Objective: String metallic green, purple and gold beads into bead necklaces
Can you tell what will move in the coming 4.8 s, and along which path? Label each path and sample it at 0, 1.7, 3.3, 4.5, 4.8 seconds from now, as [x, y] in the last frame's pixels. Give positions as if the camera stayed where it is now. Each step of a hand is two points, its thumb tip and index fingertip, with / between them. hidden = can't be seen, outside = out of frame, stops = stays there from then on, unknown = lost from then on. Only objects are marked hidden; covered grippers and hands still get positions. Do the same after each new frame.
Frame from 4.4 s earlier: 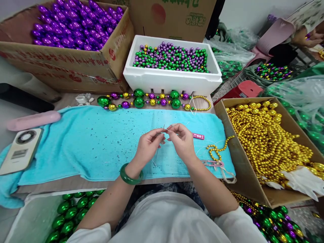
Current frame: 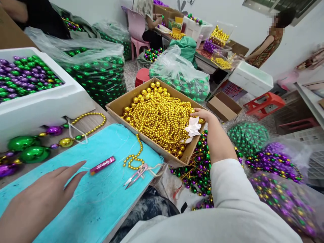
handful of medium gold beads: [201, 121] [172, 95] outside outside outside
left hand: [84, 173]/[91, 164] [185, 153]/[189, 146] unknown
right hand: [189, 116]/[190, 112] [178, 75]/[161, 86] outside unknown

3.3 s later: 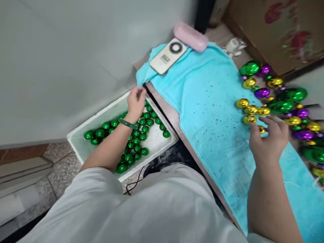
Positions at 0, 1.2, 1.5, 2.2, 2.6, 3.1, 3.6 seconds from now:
pair of large green beads: hidden [166, 136] [166, 135] [238, 88] [233, 87] stops
handful of large green beads: hidden hidden hidden hidden hidden [156, 125] [163, 129]
left hand: [147, 95]/[148, 93] [164, 139]/[166, 132] [165, 139]/[166, 133] [244, 96]/[232, 85] [152, 87]/[150, 89] [159, 133]/[159, 122] [167, 135]/[166, 128]
right hand: [252, 124]/[260, 115] [173, 133]/[171, 131] [183, 136]/[180, 133] [225, 135]/[220, 130] [216, 133]/[214, 129] [165, 136]/[161, 132] [164, 140]/[161, 136]

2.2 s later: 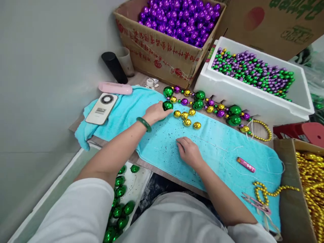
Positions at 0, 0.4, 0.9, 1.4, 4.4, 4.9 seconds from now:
handful of large green beads: hidden hidden [129, 167] [138, 167] [166, 120] [166, 120]
handful of medium purple beads: hidden hidden hidden hidden [196, 41] [185, 8]
left hand: [172, 110]/[163, 106] [93, 143]/[94, 143] [135, 175]/[130, 163] [144, 172]/[139, 165] [191, 56]/[196, 57] outside
right hand: [178, 143]/[174, 141] [171, 146]/[168, 144] [131, 179]/[127, 177] [133, 183]/[129, 182] [229, 94]/[220, 90] [179, 55]/[180, 53]

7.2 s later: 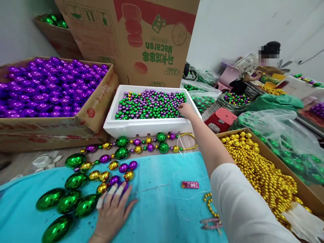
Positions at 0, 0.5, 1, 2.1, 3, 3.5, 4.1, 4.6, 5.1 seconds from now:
handful of small green beads: hidden [176, 109] [165, 114] [162, 150] [156, 166] [149, 168] [151, 170] stops
left hand: [135, 197]/[132, 187] [133, 209]/[134, 198] [134, 208]/[135, 199] [134, 206]/[134, 202] [135, 206]/[133, 200] [134, 207]/[134, 202] stops
right hand: [180, 109]/[177, 108] [176, 114]/[172, 111] [162, 117]/[163, 116] [152, 147]/[151, 145] [154, 156]/[155, 157] [145, 165]/[148, 162] [168, 109]/[166, 110] [162, 111]/[164, 111] [161, 110]/[163, 112]

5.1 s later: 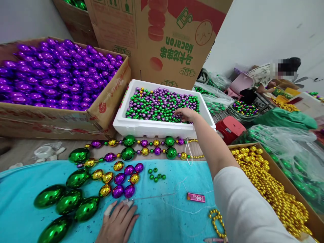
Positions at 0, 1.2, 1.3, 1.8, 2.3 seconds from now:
handful of small lilac beads: [178, 115] [178, 110] [179, 105] [175, 164] [166, 174]
right hand: [174, 112]/[175, 114] [175, 106]/[176, 106] [178, 102]/[176, 103] [168, 165]/[168, 163] [168, 178]/[162, 166]

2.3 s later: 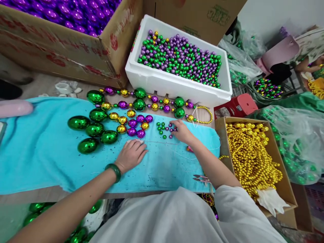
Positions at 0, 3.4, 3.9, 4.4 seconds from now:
right hand: [173, 132]/[169, 123] [157, 37]/[155, 37] [157, 40]/[155, 41] [155, 28]/[158, 32]

